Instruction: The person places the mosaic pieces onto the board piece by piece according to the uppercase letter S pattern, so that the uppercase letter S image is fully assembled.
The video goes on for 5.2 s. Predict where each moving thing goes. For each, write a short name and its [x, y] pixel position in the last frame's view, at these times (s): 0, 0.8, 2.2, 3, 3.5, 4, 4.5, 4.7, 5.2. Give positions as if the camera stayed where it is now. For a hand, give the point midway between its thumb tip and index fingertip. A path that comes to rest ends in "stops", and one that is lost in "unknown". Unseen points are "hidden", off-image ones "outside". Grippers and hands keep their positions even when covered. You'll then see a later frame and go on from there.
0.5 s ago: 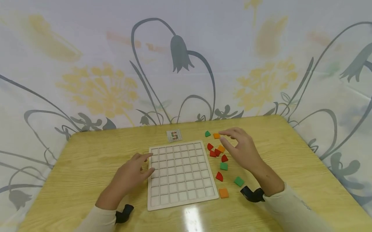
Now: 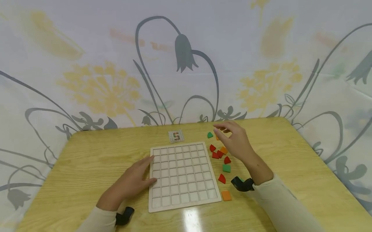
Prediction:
right hand: [215, 128] [214, 133] [212, 147] [212, 148] [214, 149] [215, 149] [215, 148] [213, 145] [209, 143]

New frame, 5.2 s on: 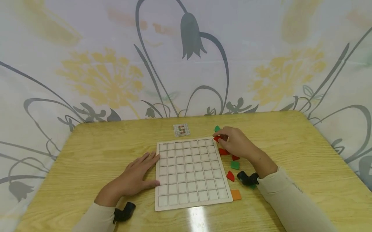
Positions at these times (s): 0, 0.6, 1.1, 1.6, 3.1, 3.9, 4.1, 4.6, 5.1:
red quarter-circle tile: [217, 138] [213, 139] [211, 138] [205, 136] [197, 146] [197, 149] stops
right hand: [216, 139] [213, 139] [211, 138] [205, 136] [197, 145] [197, 147] stops

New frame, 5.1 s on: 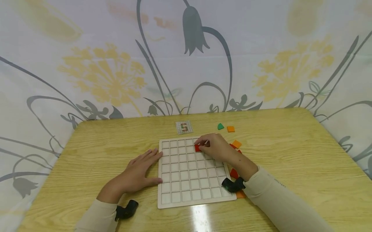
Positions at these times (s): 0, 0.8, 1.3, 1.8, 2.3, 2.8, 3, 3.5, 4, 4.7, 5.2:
right hand: [198, 146] [197, 148] [197, 147] [197, 147] [203, 135] [220, 123] [224, 122] [228, 126] [231, 128] [231, 131] [232, 131]

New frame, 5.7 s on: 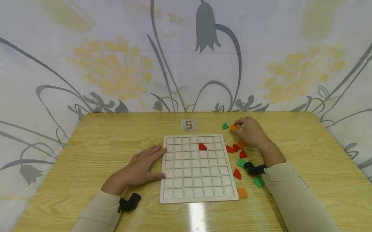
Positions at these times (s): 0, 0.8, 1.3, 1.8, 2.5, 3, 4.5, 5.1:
orange square tile: [234, 128] [222, 124] [213, 125] [200, 122] [195, 134] [194, 143] [194, 146] [194, 147]
right hand: [233, 128] [222, 127] [213, 126] [200, 126] [196, 137] [195, 144] [195, 146] [195, 148]

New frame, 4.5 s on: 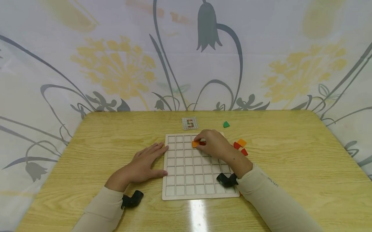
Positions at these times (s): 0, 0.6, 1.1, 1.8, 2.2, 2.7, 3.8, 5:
right hand: [196, 144] [196, 146] [196, 146] [198, 139] [205, 131] [215, 123] [226, 124] [226, 126]

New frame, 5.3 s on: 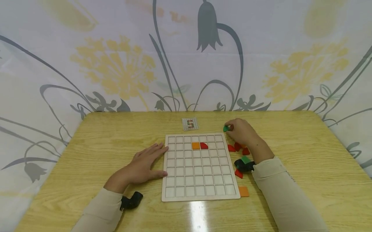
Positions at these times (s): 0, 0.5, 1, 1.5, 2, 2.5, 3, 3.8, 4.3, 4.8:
green quarter-circle tile: [226, 128] [225, 129] [225, 129] [225, 129] [226, 127] [227, 128] [226, 128] [203, 134] [191, 142] [188, 145]
right hand: [226, 128] [226, 130] [227, 130] [227, 131] [228, 129] [229, 130] [227, 129] [205, 137] [194, 144] [191, 146]

